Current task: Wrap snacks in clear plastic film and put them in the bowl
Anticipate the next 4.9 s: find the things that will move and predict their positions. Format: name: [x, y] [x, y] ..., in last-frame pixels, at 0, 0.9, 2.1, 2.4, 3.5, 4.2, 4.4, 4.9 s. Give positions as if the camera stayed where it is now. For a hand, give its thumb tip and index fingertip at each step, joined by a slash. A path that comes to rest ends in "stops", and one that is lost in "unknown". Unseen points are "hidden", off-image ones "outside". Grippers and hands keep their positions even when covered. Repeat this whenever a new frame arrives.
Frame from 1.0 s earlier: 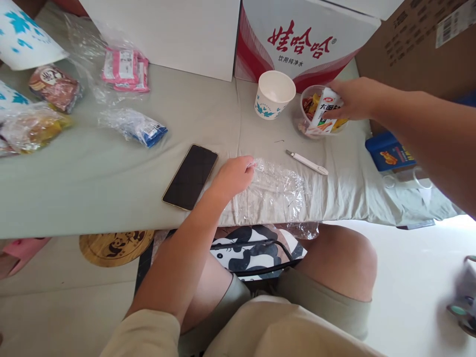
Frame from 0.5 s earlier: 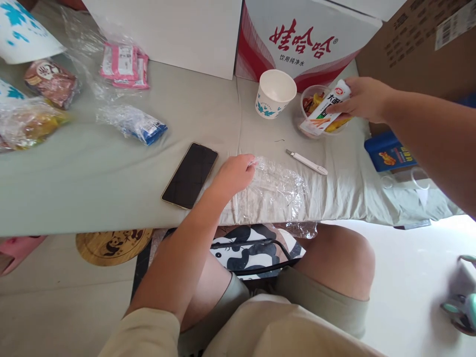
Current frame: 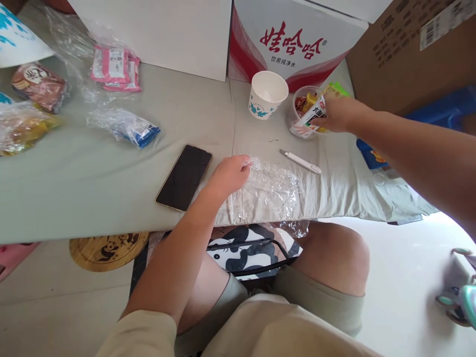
clear plastic film sheet: [268, 193] [263, 191] [273, 165] [284, 158] [276, 168] [273, 199] [278, 205] [283, 209]
left hand: [247, 166]/[246, 175] [248, 166]/[249, 173] [256, 180]/[256, 170] [256, 183]/[259, 175] [237, 150]/[233, 158] [252, 189]/[244, 195] [254, 190]/[244, 196] [252, 191]/[240, 196]

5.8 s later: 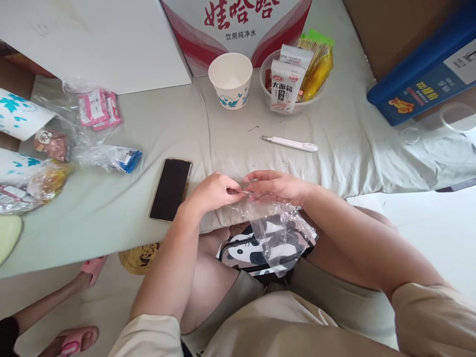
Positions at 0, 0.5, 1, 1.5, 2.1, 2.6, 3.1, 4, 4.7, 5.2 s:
clear plastic film sheet: [274, 223] [270, 221] [264, 227] [237, 224] [236, 226] [252, 221] [255, 210] [259, 190] stops
left hand: [243, 196]/[235, 203] [243, 196]/[237, 202] [240, 196]/[235, 202] [236, 196]/[230, 204] [235, 197]/[227, 203] [242, 196]/[239, 201] [234, 193]/[233, 199] [226, 188]/[223, 193] [236, 190]/[233, 193] [236, 185]/[229, 182]
right hand: [245, 188]/[243, 184] [247, 192]/[248, 194] [252, 194]/[251, 200] [257, 220]/[240, 208] [253, 217]/[234, 199] [260, 183]/[264, 178] [264, 206]/[260, 193] [284, 168]/[286, 155] [264, 211]/[255, 197] [272, 209]/[273, 213]

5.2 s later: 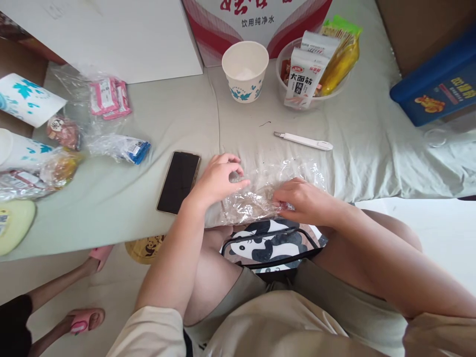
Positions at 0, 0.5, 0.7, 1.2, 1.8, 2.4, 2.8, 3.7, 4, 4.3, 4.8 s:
clear plastic film sheet: [268, 188] [267, 189] [266, 186] [260, 179] [258, 158] [258, 159] [260, 164] [262, 172] [263, 176] [263, 186] [266, 198]
left hand: [245, 181]/[238, 178] [239, 166]/[230, 162] [227, 156]/[220, 153] [232, 163]/[226, 164] [211, 137]/[203, 144] [212, 142]/[203, 143] [214, 164]/[213, 147] [219, 162]/[216, 164] [223, 170]/[221, 153] [227, 174]/[233, 161] [256, 190]/[258, 174]
right hand: [282, 207]/[282, 211] [282, 206]/[283, 211] [277, 211]/[281, 210] [294, 182]/[293, 170] [318, 143]/[317, 150] [304, 155]/[312, 138] [304, 160]/[308, 141] [303, 160]/[306, 144] [308, 161]/[304, 140] [309, 185]/[285, 163] [274, 191]/[260, 171]

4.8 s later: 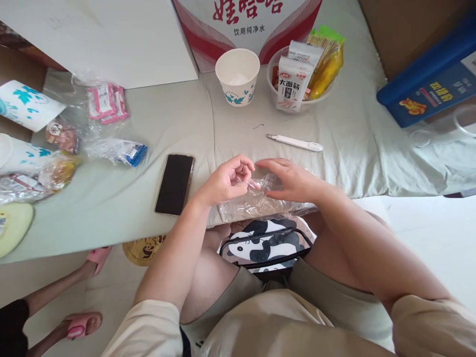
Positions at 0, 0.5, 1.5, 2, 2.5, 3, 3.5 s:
clear plastic film sheet: [259, 198] [261, 175] [259, 171] [258, 187] [260, 171] [253, 174] [248, 166]
left hand: [248, 191]/[250, 176] [228, 155]/[246, 154] [241, 164]/[236, 164] [248, 176]/[244, 177] [254, 170]/[250, 169] [241, 169]/[242, 163] [234, 171]/[229, 160]
right hand: [267, 192]/[253, 172] [262, 177]/[277, 179] [275, 173]/[275, 175] [264, 176]/[276, 166] [275, 160]/[274, 150] [266, 168]/[264, 163] [259, 162]/[265, 154]

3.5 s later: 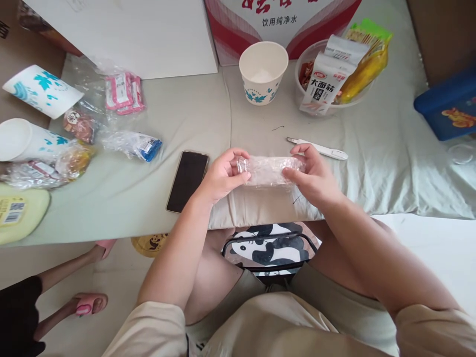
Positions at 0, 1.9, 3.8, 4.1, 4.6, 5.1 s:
blue snack packets in clear film: [138, 145] [138, 145] [251, 121] [243, 165] [273, 165] [263, 178]
left hand: [253, 175]/[247, 162] [220, 143]/[221, 160] [233, 155]/[229, 163] [247, 161]/[247, 139] [275, 159]/[277, 163] [253, 158]/[263, 165]
right hand: [282, 167]/[287, 159] [230, 59]/[245, 53] [252, 154]/[241, 130] [259, 184]/[273, 129] [284, 161]/[289, 167] [277, 180]/[278, 169]

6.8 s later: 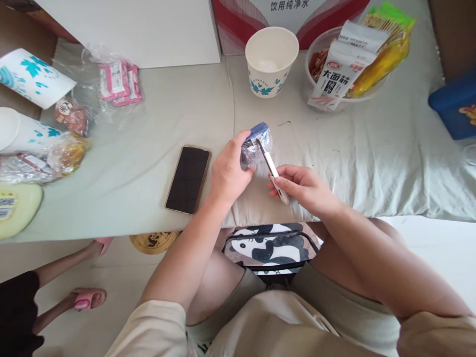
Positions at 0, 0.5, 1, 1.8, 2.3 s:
blue snack packets in clear film: [255, 147] [243, 137] [240, 136] [250, 157] [252, 163]
white utility knife: [272, 171] [267, 177] [299, 148] [315, 152] [315, 152]
left hand: [256, 164]/[250, 132] [254, 151]/[230, 129] [245, 145]/[230, 135] [249, 150]/[249, 142] [233, 140]/[231, 144]
right hand: [268, 180]/[270, 181] [264, 188]/[266, 188] [297, 162]/[296, 158] [278, 177]/[273, 163] [284, 173]/[279, 172]

